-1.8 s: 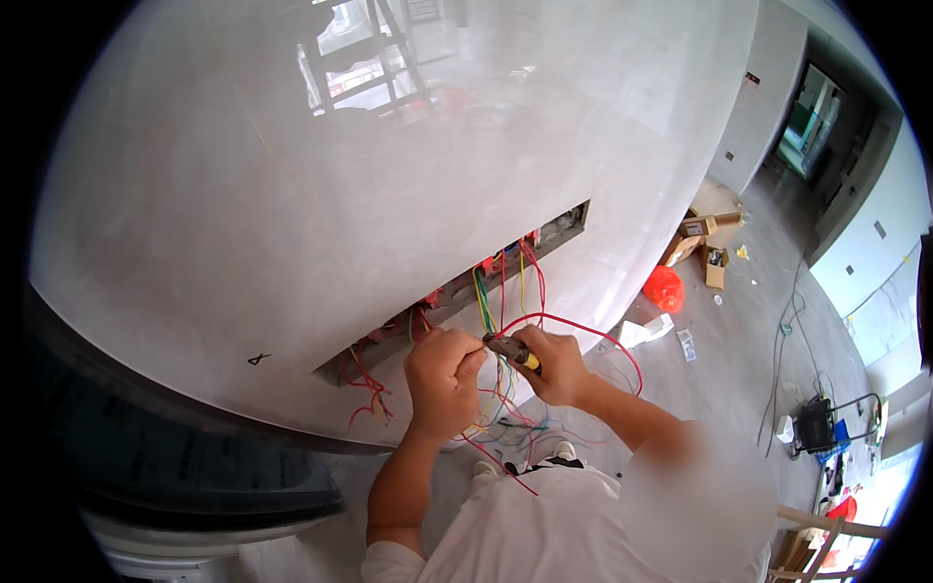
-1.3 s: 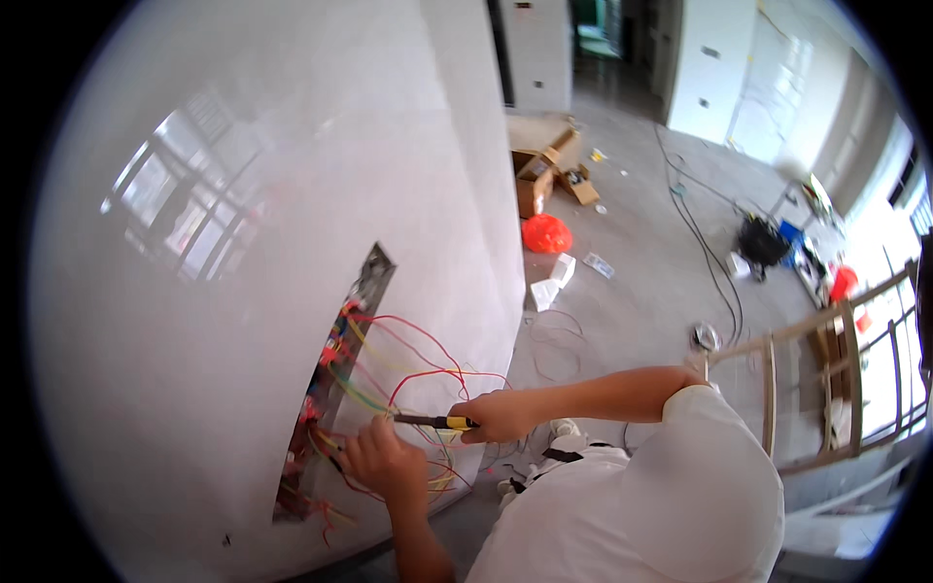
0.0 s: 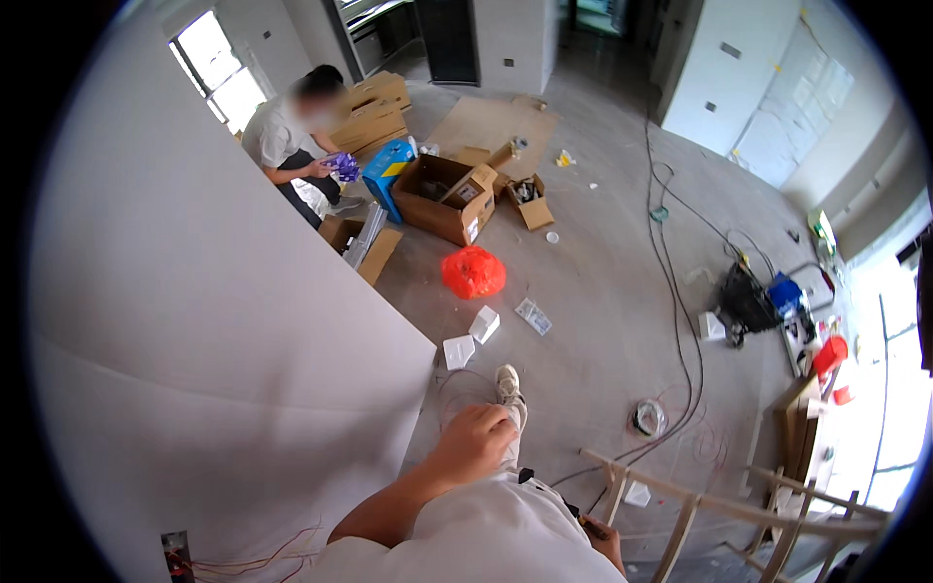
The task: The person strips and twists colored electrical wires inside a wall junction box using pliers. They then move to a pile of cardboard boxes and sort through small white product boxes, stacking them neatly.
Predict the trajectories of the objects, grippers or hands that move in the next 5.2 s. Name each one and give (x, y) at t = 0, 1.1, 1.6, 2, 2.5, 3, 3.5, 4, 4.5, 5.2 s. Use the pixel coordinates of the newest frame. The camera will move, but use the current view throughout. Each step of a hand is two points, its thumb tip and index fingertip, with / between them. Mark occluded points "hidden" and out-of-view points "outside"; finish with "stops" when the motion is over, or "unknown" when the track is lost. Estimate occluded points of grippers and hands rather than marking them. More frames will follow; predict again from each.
yellow-handled pliers: (589, 526) (627, 262) (596, 240) (551, 215) hidden hidden hidden hidden (536, 187) (533, 192)
left hand: (513, 437)/(511, 433) (533, 204)/(527, 206) (510, 192)/(503, 196) (428, 211)/(422, 210) (421, 181)/(417, 186) (438, 185)/(431, 190) (454, 263)/(452, 278) (483, 325)/(488, 330) (450, 304)/(453, 309) (479, 314)/(484, 316)
right hand: (582, 529)/(583, 517) (625, 264)/(615, 258) (599, 241)/(590, 244) (553, 218)/(542, 218) (527, 186)/(520, 191) (519, 177)/(515, 184) (550, 203)/(552, 205) (562, 194)/(565, 195) (536, 193)/(539, 193) (534, 196)/(540, 196)

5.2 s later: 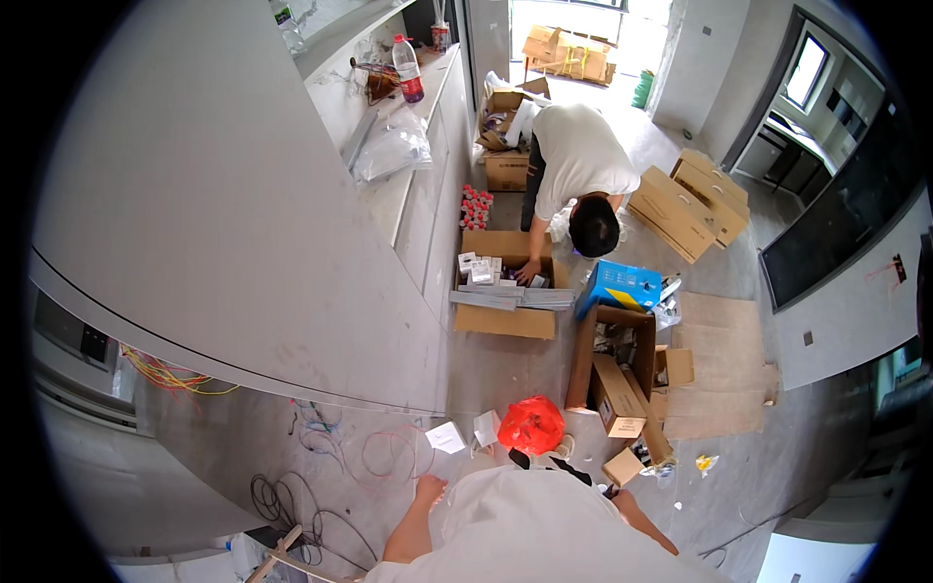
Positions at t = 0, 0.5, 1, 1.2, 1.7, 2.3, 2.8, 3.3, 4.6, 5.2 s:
left hand: (448, 481)/(444, 487) (446, 473)/(442, 478) (447, 467)/(441, 471) (446, 467)/(440, 471) (441, 471)/(436, 476) (455, 461)/(449, 466) (447, 472)/(442, 476) (451, 455)/(446, 459) (448, 461)/(442, 466) (420, 464)/(413, 467)
right hand: (603, 498)/(608, 502) (602, 504)/(605, 506) (599, 513)/(600, 512) (600, 512)/(598, 511) (595, 507)/(595, 497) (599, 500)/(596, 486) (600, 501)/(596, 489) (593, 500)/(593, 486) (586, 493)/(588, 480) (605, 499)/(606, 482)

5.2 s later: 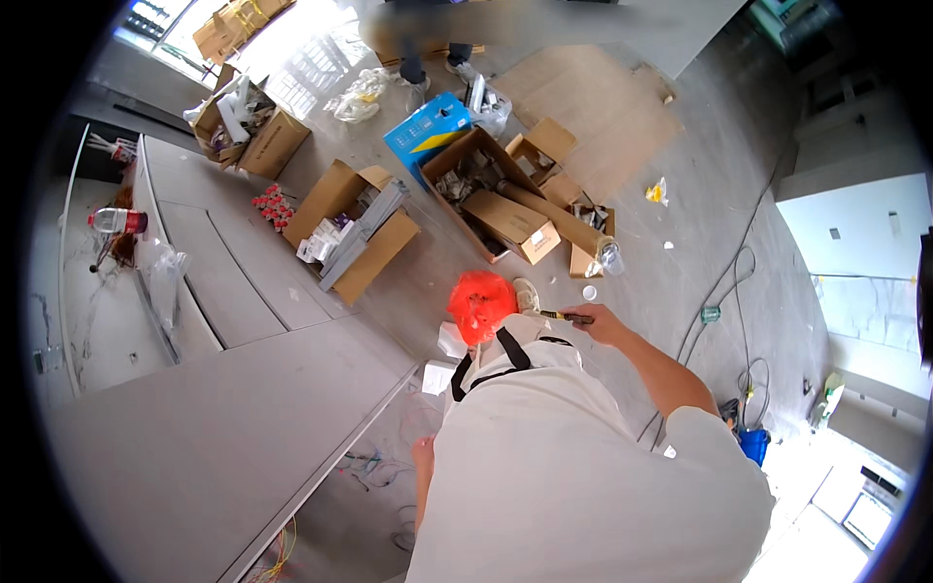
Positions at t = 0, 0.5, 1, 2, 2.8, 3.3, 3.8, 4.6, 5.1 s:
yellow-handled pliers: (567, 316) (565, 347) (548, 325) (564, 303) (546, 300) (519, 311) hidden hidden hidden
left hand: (432, 434)/(433, 439) (415, 430)/(415, 437) (429, 408)/(430, 400) (442, 407)/(446, 412) (453, 425)/(456, 431) (436, 460)/(438, 466) (438, 447)/(440, 453) (373, 400)/(377, 402) (324, 301)/(327, 305)
right hand: (575, 328)/(560, 315) (576, 350)/(557, 345) (544, 325)/(538, 320) (558, 305)/(560, 302) (536, 300)/(536, 300) (528, 320)/(530, 318) (523, 317)/(528, 313) (433, 212)/(434, 214) (369, 203)/(372, 203)

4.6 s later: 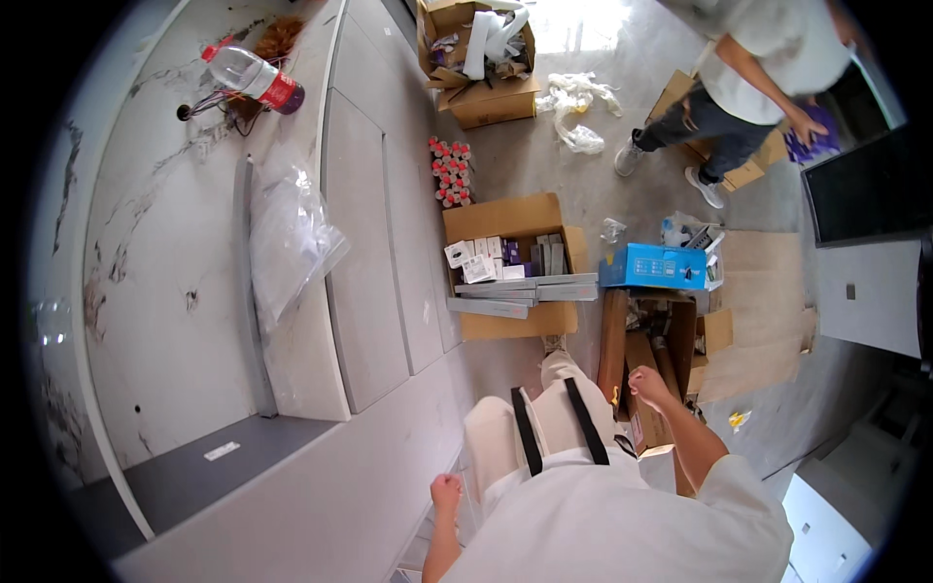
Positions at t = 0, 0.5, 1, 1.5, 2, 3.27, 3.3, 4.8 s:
small white product box: (513, 273) (513, 273) (513, 273) (513, 273) (512, 273) (515, 270) (515, 270) (492, 275)
left hand: (457, 476)/(459, 478) (485, 380)/(481, 378) (483, 360)/(481, 360) (496, 342)/(494, 341) (496, 274)/(469, 264) (495, 281)/(473, 274) (493, 281)/(474, 275) (477, 278)/(475, 275)
right hand: (631, 381)/(630, 382) (586, 306)/(586, 304) (523, 286)/(530, 279) (521, 293)/(537, 285) (509, 285)/(517, 266) (534, 258)/(518, 269) (533, 258)/(517, 270) (506, 261)/(501, 277)

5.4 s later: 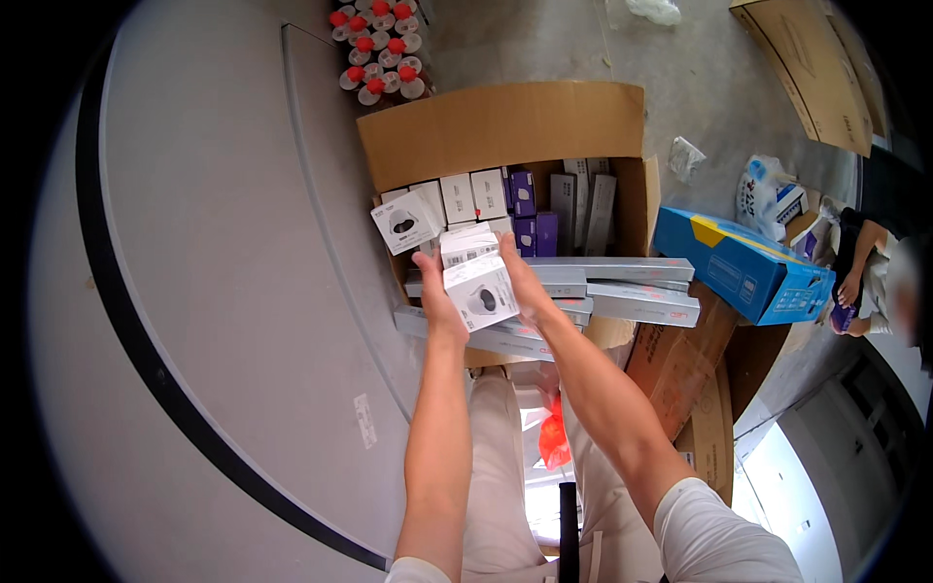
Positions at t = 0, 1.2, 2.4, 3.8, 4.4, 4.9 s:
small white product box: (481, 293) outside (604, 491) hidden (605, 377) (605, 377)
small white product box: (471, 255) outside (606, 457) hidden hidden hidden
small white product box: (465, 238) outside (610, 441) hidden hidden hidden
small white product box: (405, 223) (405, 223) (405, 223) (408, 221) (470, 286) (606, 426)
small white product box: (500, 227) (500, 227) (500, 227) (500, 227) (527, 251) (599, 391)
left hand: (416, 256)/(456, 240) outside (584, 454)/(587, 444) (418, 256)/(372, 219) (492, 298)/(442, 278) (617, 460)/(575, 401)
right hand: (509, 233)/(478, 243) outside (645, 468)/(622, 446) (535, 271)/(546, 241) (536, 270)/(553, 212) (625, 432)/(615, 390)

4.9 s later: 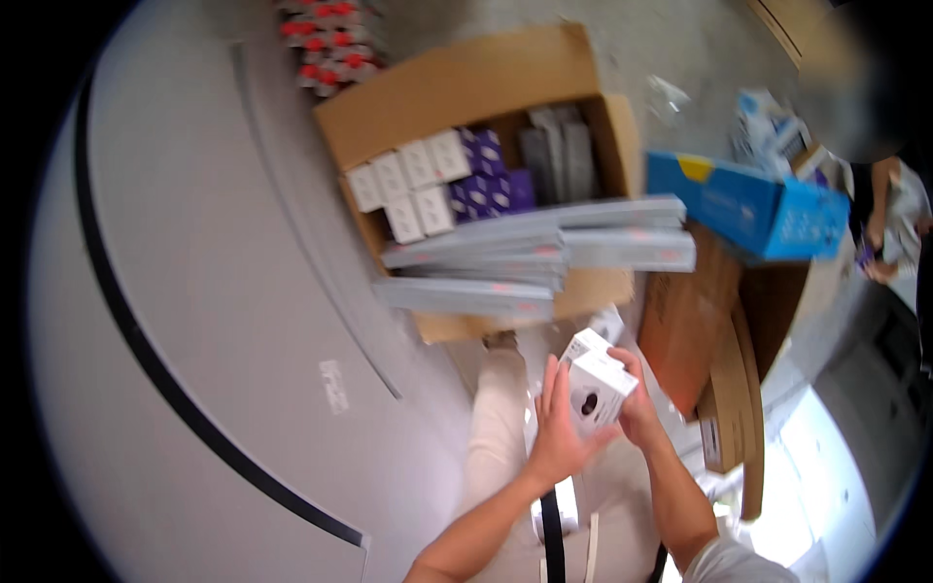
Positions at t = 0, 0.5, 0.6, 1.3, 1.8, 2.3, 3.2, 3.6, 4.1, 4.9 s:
small white product box: (608, 324) (608, 324) (608, 324) (608, 324) (608, 324) (608, 324) (608, 324) (608, 324) (608, 324) (595, 354)
small white product box: (586, 350) (611, 354) (609, 345) hidden hidden hidden hidden hidden hidden hidden
small white product box: (433, 210) (433, 210) (433, 210) (433, 210) (420, 212) (420, 321) (551, 344) (553, 320) (566, 317) hidden
small white product box: (404, 220) (404, 220) (404, 220) (404, 220) (392, 219) (389, 308) (529, 330) (524, 318) hidden hidden
small white product box: (448, 154) (448, 154) (448, 154) (448, 154) (445, 150) (465, 142) (638, 429) (571, 418) (550, 352) (535, 341)
small white product box: (418, 165) (418, 165) (418, 165) (418, 165) (418, 165) (441, 159) (625, 407) (572, 393) (556, 329) (539, 320)
small white product box: (391, 176) (391, 176) (391, 176) (391, 176) (391, 176) (411, 184) (432, 173) stops
left hand: (615, 429)/(558, 363) (623, 396)/(595, 353) (620, 384)/(593, 347) (462, 283)/(413, 271) (439, 223)/(373, 224) (418, 344)/(380, 315) (544, 345)/(526, 320) (530, 329)/(518, 318) (534, 318)/(548, 322) (517, 308)/(530, 311)
right hand: (618, 394)/(610, 350) (642, 362)/(632, 341) (637, 351)/(632, 328) (621, 310)/(619, 288) (425, 171)/(466, 129) (445, 175)/(477, 122) (648, 446)/(650, 393) (582, 433)/(591, 379) (550, 369)/(576, 337) (612, 297)/(602, 301)

